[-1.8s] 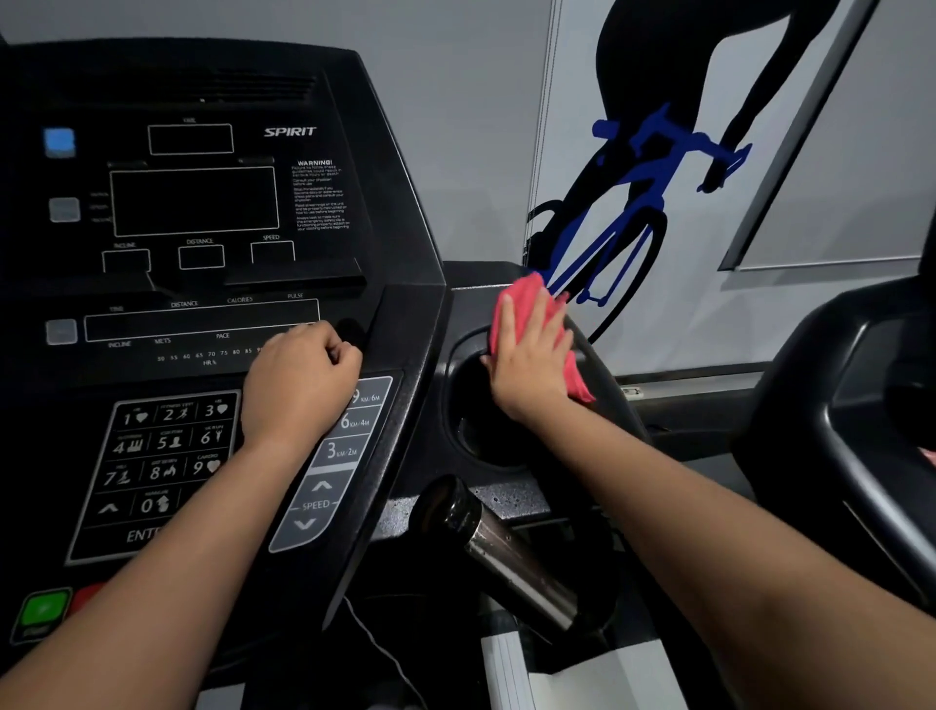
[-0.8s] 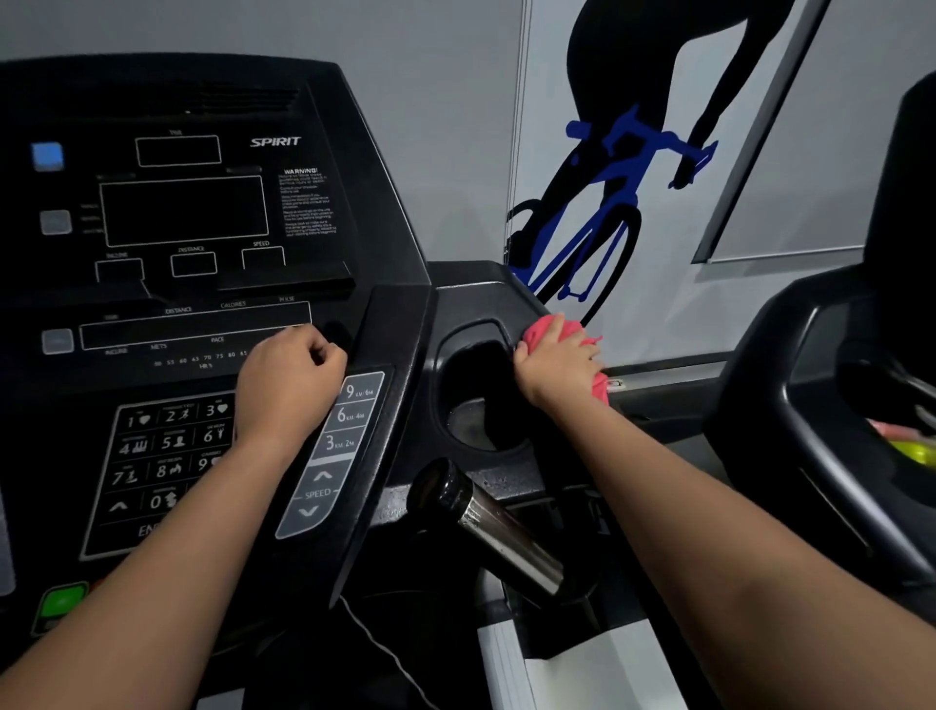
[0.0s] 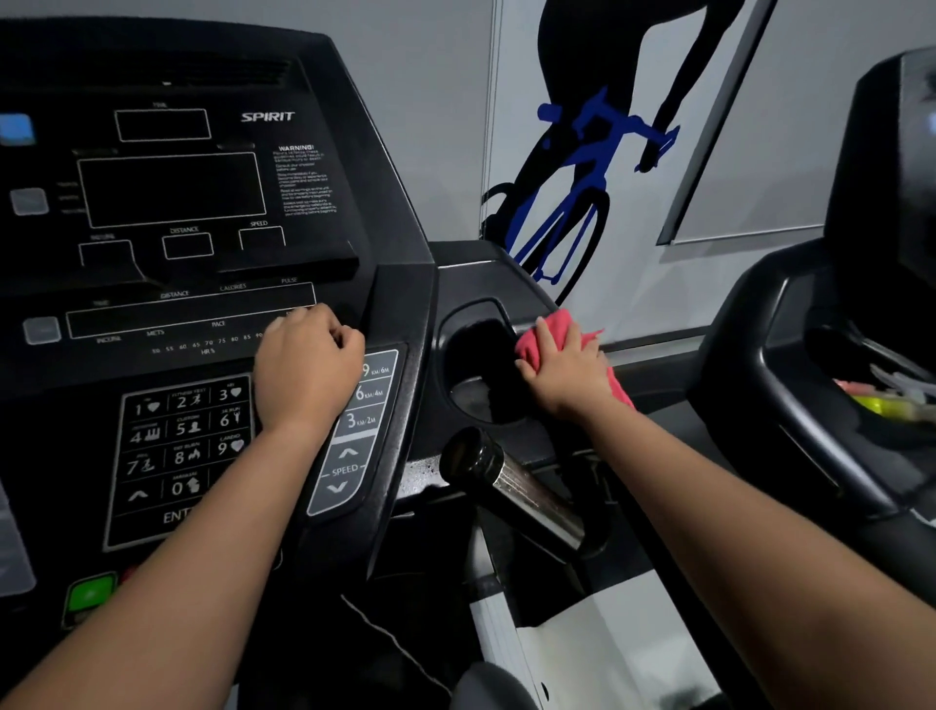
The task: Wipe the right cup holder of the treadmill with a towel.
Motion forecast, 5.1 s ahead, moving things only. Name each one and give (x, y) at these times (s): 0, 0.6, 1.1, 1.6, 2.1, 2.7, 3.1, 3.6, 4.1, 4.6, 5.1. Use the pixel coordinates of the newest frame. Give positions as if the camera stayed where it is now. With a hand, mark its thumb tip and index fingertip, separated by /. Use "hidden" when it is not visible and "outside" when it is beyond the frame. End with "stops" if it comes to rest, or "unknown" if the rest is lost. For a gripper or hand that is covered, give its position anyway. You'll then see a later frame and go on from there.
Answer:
pink towel: (559, 344) (540, 351) (544, 310) (543, 312) (559, 338) (567, 347) (559, 348) (552, 337) (543, 327) (596, 351) (543, 336)
left hand: (338, 323)/(334, 343) (337, 322)/(333, 343) (345, 320)/(338, 340) (343, 325)/(337, 345) (339, 327)/(335, 344) (387, 335)/(363, 316) (369, 329)/(365, 318) (359, 327)/(360, 324) (360, 324)/(363, 331) stops
right hand: (518, 356)/(541, 314) (515, 379)/(530, 327) (522, 314)/(558, 285) (512, 323)/(559, 284) (534, 336)/(566, 324) (537, 352)/(573, 321) (535, 371)/(559, 326) (529, 361)/(550, 315) (505, 346)/(535, 298) (583, 336)/(591, 372) (497, 356)/(515, 318)

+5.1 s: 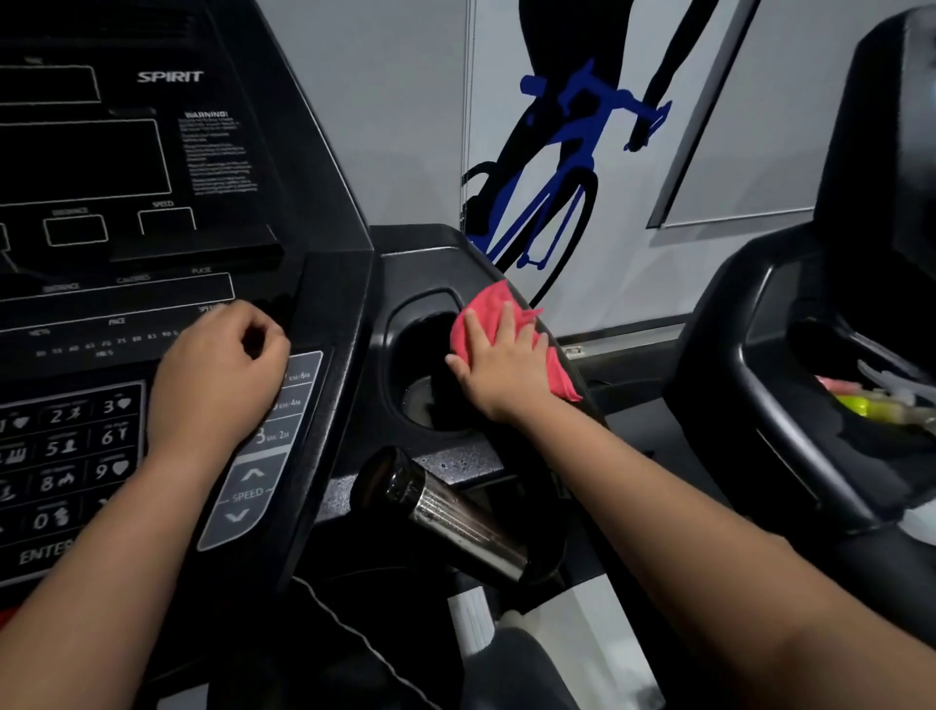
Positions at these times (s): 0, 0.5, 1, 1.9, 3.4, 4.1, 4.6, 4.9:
pink towel: (503, 331) (537, 340) (564, 388) (558, 392) (476, 284) (431, 268) (487, 299) (504, 370)
right hand: (451, 353)/(474, 310) (533, 332)/(549, 329) (559, 380)/(561, 350) (517, 401)/(514, 367) (449, 310)/(479, 238) (401, 316)/(393, 255) (454, 338)/(471, 267) (469, 402)/(466, 376)

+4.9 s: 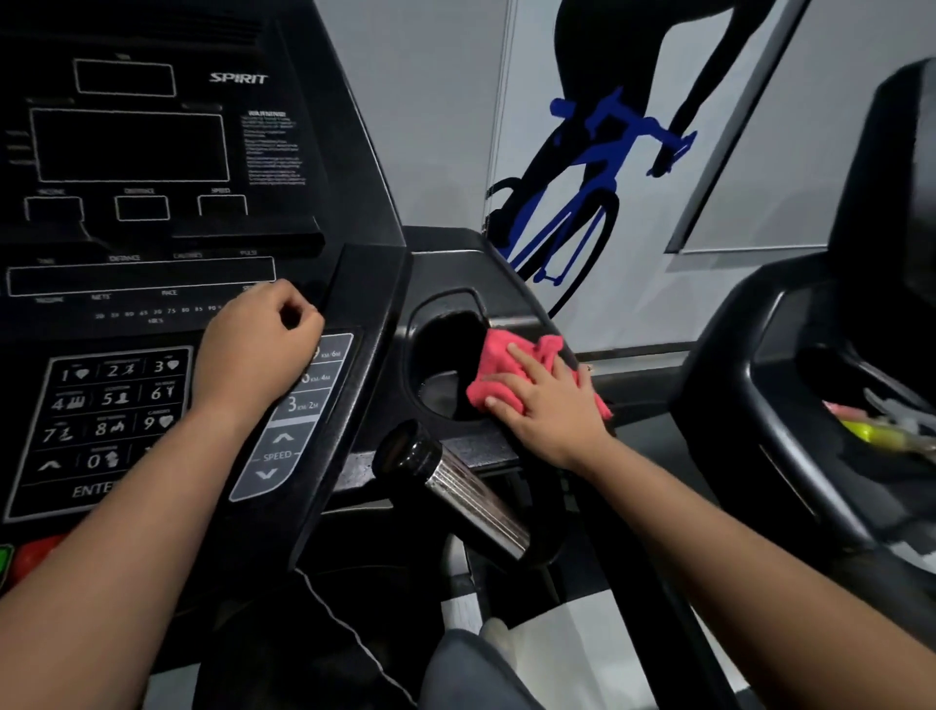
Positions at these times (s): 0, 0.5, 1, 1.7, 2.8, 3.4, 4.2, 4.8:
pink towel: (519, 369) (556, 379) (479, 405) (395, 379) (416, 327) (397, 406) (502, 319) (422, 317)
right hand: (484, 396)/(482, 373) (532, 403)/(534, 369) (446, 456)/(427, 407) (392, 380)/(380, 372) (408, 314)/(410, 307) (405, 396)/(387, 390) (485, 320)/(516, 281) (398, 331)/(406, 285)

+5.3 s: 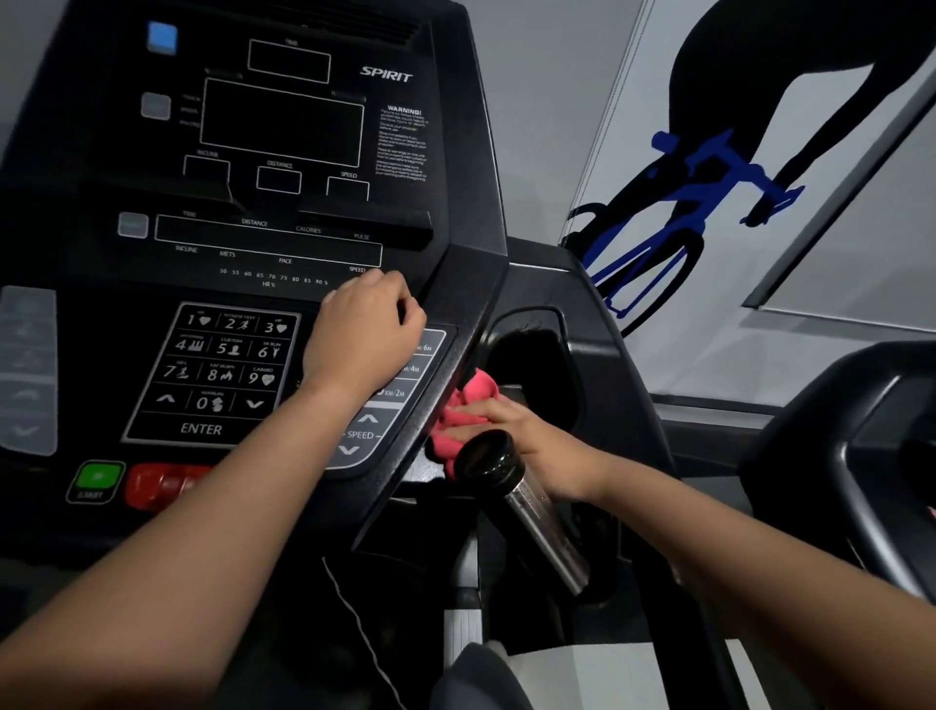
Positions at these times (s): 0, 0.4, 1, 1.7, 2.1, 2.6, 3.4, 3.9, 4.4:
pink towel: (461, 416) (439, 445) (498, 428) (519, 434) (473, 399) (657, 432) (567, 416) (534, 281) (531, 255)
right hand: (468, 456)/(439, 432) (466, 472)/(430, 423) (514, 496)/(486, 482) (526, 495)/(493, 446) (472, 412)/(455, 378) (652, 418)/(651, 386) (572, 420)/(550, 382) (545, 277)/(556, 246) (546, 252)/(549, 236)

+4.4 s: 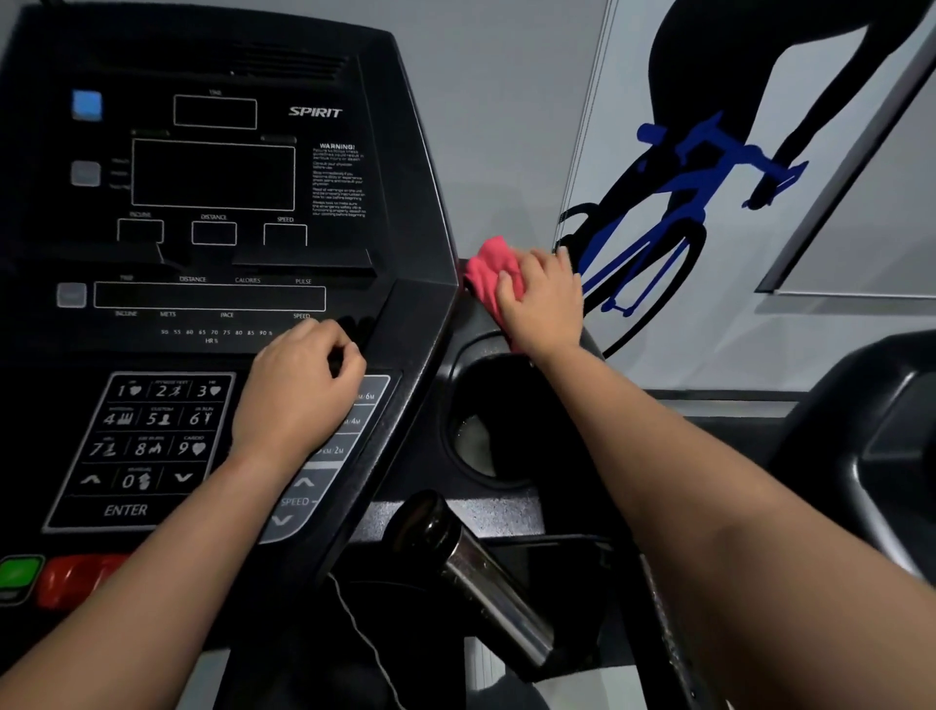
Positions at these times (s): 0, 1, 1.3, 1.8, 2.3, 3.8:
pink towel: (494, 278) (482, 410) (477, 456) (534, 397) (512, 469) (463, 432)
right hand: (507, 274)/(513, 256) (458, 442)/(473, 443) (471, 450)/(496, 467) (502, 435)/(490, 404) (455, 450)/(456, 476) (481, 445)/(476, 457)

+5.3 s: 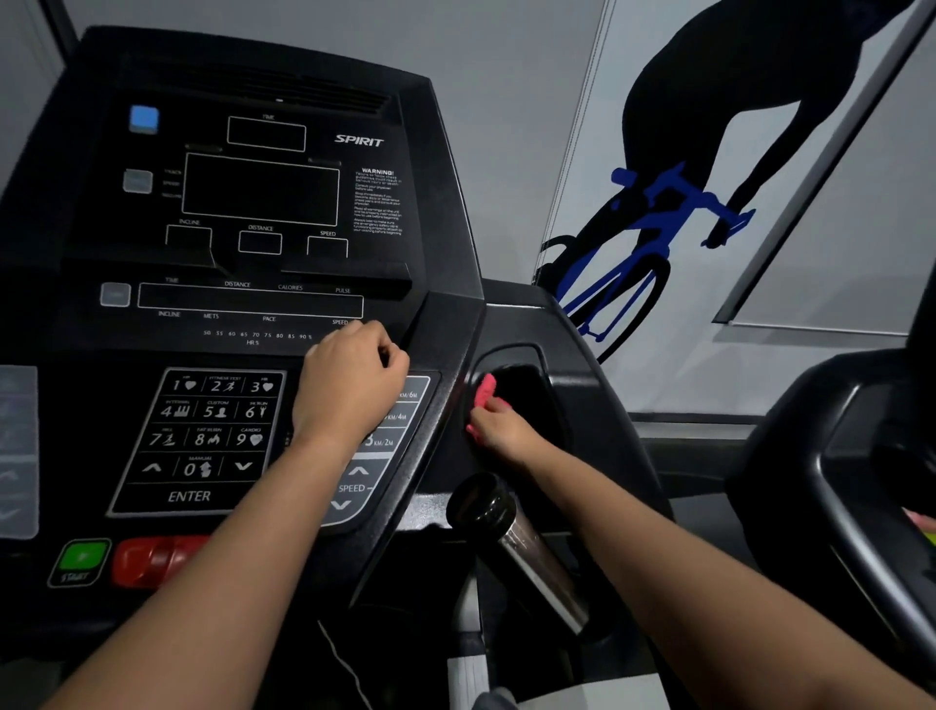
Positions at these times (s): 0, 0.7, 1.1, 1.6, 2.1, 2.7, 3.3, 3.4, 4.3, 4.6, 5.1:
pink towel: (483, 398) (470, 400) (486, 440) (483, 421) (486, 433) (571, 399) (500, 323) (540, 329) (483, 456) (571, 486) (566, 358)
right hand: (468, 416)/(470, 399) (466, 406)/(464, 385) (478, 439)/(479, 462) (486, 436)/(482, 444) (489, 457)/(479, 461) (571, 411)/(563, 387) (495, 358)/(497, 316) (528, 356)/(538, 310) (480, 480)/(460, 445) (586, 526)/(539, 467) (542, 376)/(567, 315)

